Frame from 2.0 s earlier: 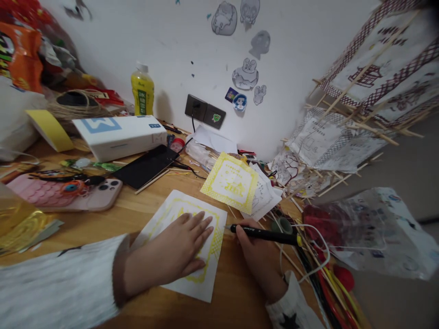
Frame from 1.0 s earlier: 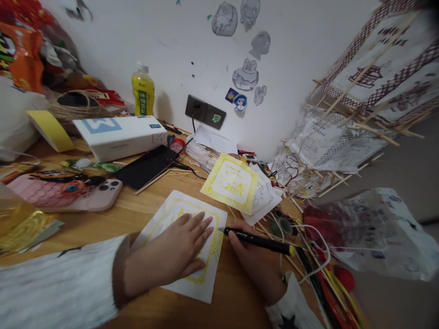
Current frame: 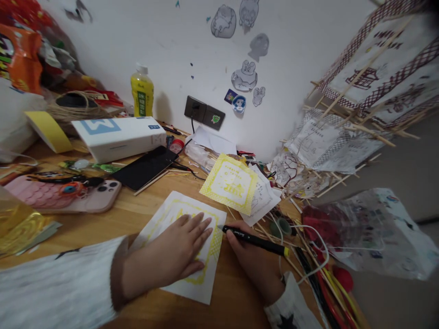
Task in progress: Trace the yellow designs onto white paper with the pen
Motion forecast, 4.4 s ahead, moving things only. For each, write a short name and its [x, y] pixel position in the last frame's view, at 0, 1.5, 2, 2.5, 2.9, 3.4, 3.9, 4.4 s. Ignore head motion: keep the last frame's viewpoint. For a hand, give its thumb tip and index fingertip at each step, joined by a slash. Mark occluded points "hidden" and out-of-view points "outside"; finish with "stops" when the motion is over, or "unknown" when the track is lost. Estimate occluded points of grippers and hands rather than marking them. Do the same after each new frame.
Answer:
black marker pen with yellow end: [255, 240] [264, 228] [258, 227] [258, 227] [258, 227] stops
right hand: [228, 232]/[224, 229] [238, 222]/[234, 224] [233, 225]/[230, 224] [232, 226]/[229, 225] [234, 227]/[232, 227] [235, 229]/[234, 231] [233, 222]/[230, 223] [234, 224]/[231, 225]

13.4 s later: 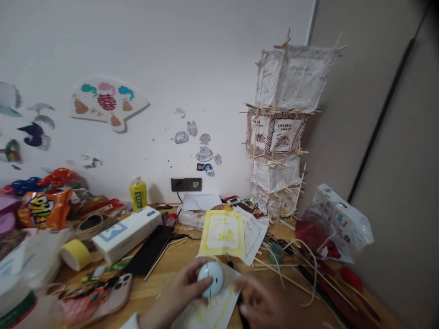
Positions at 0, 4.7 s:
small pale blue rounded case: [211, 279] [214, 260]
left hand: [214, 288]/[215, 270] [218, 256]/[223, 251]

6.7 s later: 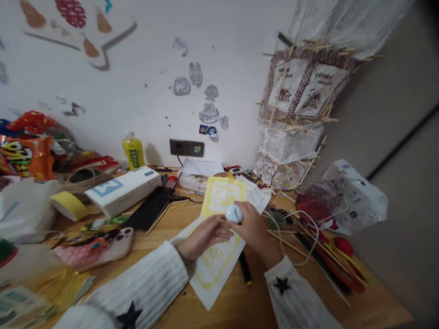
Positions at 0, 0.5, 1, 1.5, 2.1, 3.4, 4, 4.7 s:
black marker pen with yellow end: [244, 264] [244, 264] [241, 256] [249, 218] [236, 222] [235, 224] [236, 223] [237, 221]
small pale blue rounded case: [233, 214] [265, 203] [270, 209] stops
left hand: [223, 217]/[227, 220] [220, 216]/[222, 215] [205, 254]/[213, 239] [200, 248]/[209, 234] [133, 237]/[131, 230] [166, 202]/[158, 199] [165, 201]/[155, 198] [181, 215]/[179, 207]
right hand: [231, 219]/[234, 204] [265, 206]/[266, 199] [232, 238]/[228, 227] [247, 219]/[240, 202] [233, 228]/[225, 229] stops

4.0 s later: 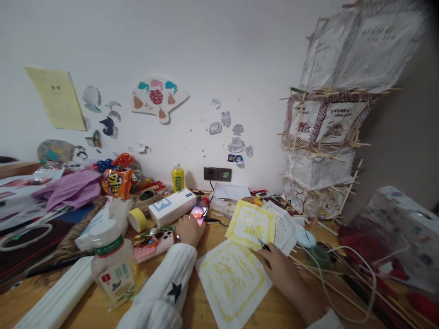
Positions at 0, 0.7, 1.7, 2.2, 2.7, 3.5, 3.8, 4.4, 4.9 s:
left hand: [201, 221]/[193, 217] [215, 235]/[212, 227] [223, 247]/[218, 241] [225, 247]/[218, 240] [224, 246]/[217, 239] [221, 225]/[213, 214] [220, 225]/[212, 213] [219, 225]/[212, 214] [216, 227]/[214, 219]
right hand: [265, 259]/[254, 252] [264, 257]/[255, 254] [273, 261]/[264, 257] stops

